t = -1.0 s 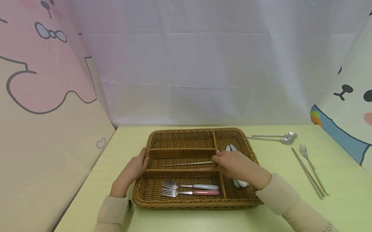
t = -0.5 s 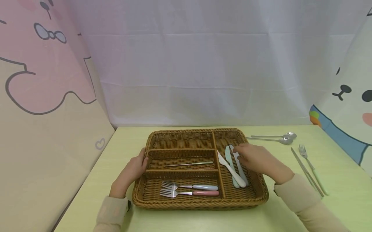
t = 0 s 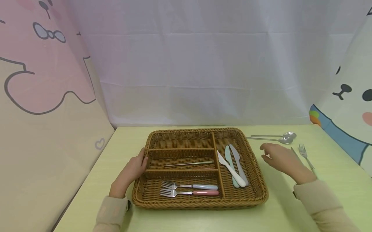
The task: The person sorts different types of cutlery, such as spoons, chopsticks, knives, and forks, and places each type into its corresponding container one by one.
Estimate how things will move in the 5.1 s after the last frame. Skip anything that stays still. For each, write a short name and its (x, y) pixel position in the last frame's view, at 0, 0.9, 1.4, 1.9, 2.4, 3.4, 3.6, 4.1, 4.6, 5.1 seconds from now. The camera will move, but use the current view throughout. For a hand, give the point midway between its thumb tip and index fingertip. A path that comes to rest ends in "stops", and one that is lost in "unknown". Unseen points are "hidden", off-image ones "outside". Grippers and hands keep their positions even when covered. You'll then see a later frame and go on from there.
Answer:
metal chopstick: hidden hidden hidden (304, 173) (303, 172) (286, 159) (280, 157) (264, 152) (242, 147) (221, 148)
right hand: (261, 154) (295, 165) (301, 169) (303, 172) (301, 173) (285, 163) unknown

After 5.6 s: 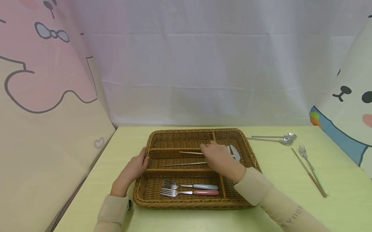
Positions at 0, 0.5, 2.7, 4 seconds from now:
metal chopstick: (202, 153) (191, 159) (191, 167) (191, 167)
right hand: (204, 152) (193, 160) (209, 153) (268, 153)

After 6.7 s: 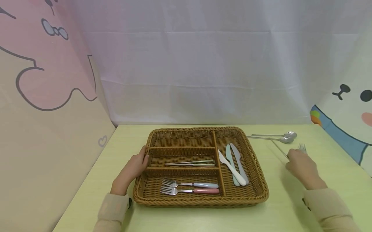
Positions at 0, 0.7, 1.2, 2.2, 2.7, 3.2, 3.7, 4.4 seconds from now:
metal chopstick: (289, 160) (266, 150) (244, 145) (211, 146) (198, 153) (191, 159) (189, 163) (189, 163)
right hand: (290, 163) (270, 153) (250, 149) (216, 148) (202, 155) (195, 162) (194, 169) (193, 170)

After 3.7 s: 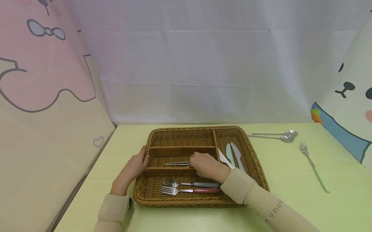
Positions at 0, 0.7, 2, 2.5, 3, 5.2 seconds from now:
right hand: (194, 169) (193, 170) (223, 147) (251, 145) (276, 149) unknown

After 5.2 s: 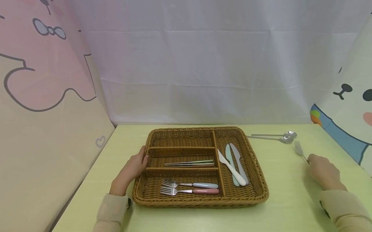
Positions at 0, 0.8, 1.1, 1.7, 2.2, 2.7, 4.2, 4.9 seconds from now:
green-handled fork: hidden (292, 156) (282, 152) (260, 149) (239, 150) (219, 154) (190, 190) (191, 189)

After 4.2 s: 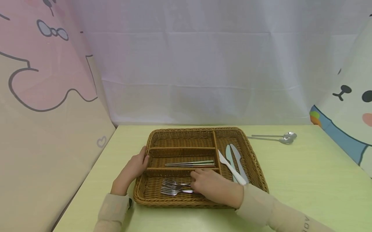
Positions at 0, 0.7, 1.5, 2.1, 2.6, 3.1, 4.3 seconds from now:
right hand: (196, 191) (197, 191) (199, 192) (205, 176) (218, 159) (234, 146) (261, 140)

